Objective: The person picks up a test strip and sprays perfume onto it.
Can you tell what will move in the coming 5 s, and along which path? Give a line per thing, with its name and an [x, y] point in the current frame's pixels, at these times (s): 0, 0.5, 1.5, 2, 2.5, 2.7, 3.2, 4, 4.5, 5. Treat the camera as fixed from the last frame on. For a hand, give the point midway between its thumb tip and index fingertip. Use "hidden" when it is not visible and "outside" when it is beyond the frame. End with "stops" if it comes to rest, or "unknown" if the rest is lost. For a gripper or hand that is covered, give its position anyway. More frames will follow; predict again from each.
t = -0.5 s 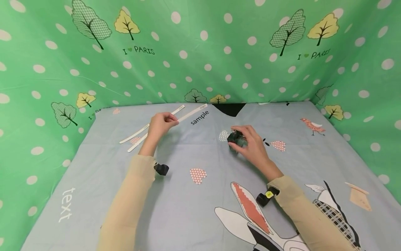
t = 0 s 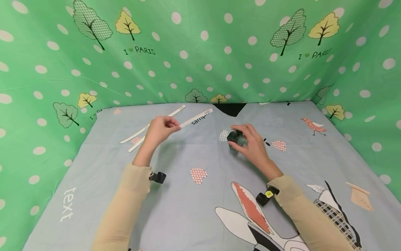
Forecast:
white paper test strip: [195, 118] [198, 122] [193, 124] [177, 129] [164, 136] [161, 139] [159, 144] stops
left hand: [176, 127] [179, 130] [174, 133] [159, 138] [146, 147] [145, 150] [142, 153] [145, 128] [151, 119] [155, 116]

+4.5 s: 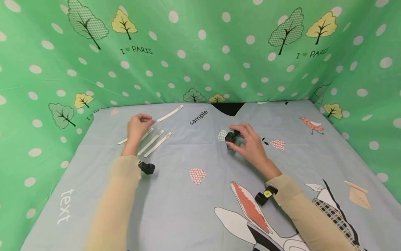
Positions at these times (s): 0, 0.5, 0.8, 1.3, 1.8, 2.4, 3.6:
white paper test strip: [170, 114] [170, 114] [171, 113] [172, 113] [175, 110] [187, 108] hidden
left hand: [149, 119] [153, 116] [154, 118] [156, 120] [160, 117] [170, 117] unknown

